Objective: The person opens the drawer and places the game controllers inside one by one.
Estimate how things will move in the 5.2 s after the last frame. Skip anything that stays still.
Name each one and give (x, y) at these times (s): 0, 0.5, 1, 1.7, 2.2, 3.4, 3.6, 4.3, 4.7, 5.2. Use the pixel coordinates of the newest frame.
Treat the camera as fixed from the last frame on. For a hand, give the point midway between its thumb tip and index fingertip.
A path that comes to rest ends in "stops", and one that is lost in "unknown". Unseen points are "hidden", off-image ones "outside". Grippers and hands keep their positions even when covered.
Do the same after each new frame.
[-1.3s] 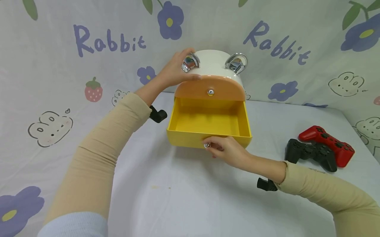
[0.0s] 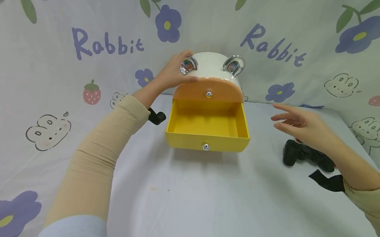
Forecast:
black game controller: (308, 153) (308, 153) (308, 153) (308, 153) (309, 153) (308, 143) (309, 140) (313, 123) (313, 113) (304, 103)
right hand: (269, 116) (292, 124) (298, 134) (295, 139) (296, 151) (296, 144) (298, 140) (301, 125) (299, 116) (288, 105)

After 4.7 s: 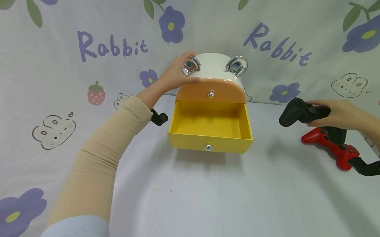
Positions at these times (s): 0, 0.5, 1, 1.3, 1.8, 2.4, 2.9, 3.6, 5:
black game controller: (315, 115) (305, 104) (292, 96) (280, 94) (257, 92) (230, 93) (216, 103) (212, 112) (210, 120)
right hand: (303, 115) (292, 105) (279, 96) (267, 94) (244, 92) (220, 94) (206, 105) (203, 114) (200, 120)

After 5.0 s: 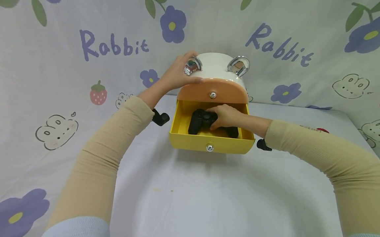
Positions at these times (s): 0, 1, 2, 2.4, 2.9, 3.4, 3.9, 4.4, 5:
yellow drawer: (211, 134) (211, 134) (213, 131) (213, 131) (213, 131) (213, 129) (213, 121) (212, 111) (211, 108)
black game controller: (213, 120) (219, 112) (219, 112) (219, 112) (219, 112) (219, 112) (219, 112) (219, 112) hidden
right hand: (201, 121) (211, 122) (202, 152) (201, 151) (201, 150) (202, 142) (202, 132) (201, 120) (202, 113)

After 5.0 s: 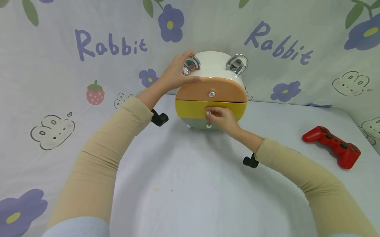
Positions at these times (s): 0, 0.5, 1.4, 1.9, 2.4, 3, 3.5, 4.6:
right hand: (200, 113) (201, 112) (202, 113) (204, 122) (203, 126) (202, 126) (199, 128) (199, 130)

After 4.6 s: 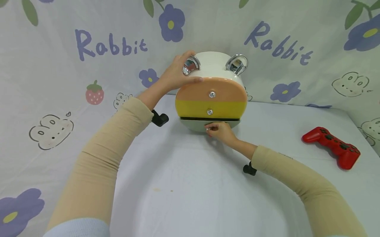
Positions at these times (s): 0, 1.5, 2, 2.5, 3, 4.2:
gray-green drawer: (208, 125) (209, 137) (208, 139) (209, 143) stops
right hand: (199, 130) (199, 154) (198, 161) (200, 171) (199, 172) (271, 122)

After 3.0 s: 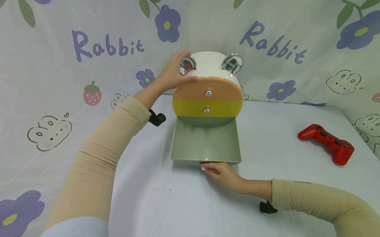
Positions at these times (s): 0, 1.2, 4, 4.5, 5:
red game controller: (328, 140) (328, 140) hidden (325, 136) (322, 129)
right hand: (197, 171) (266, 119) unknown

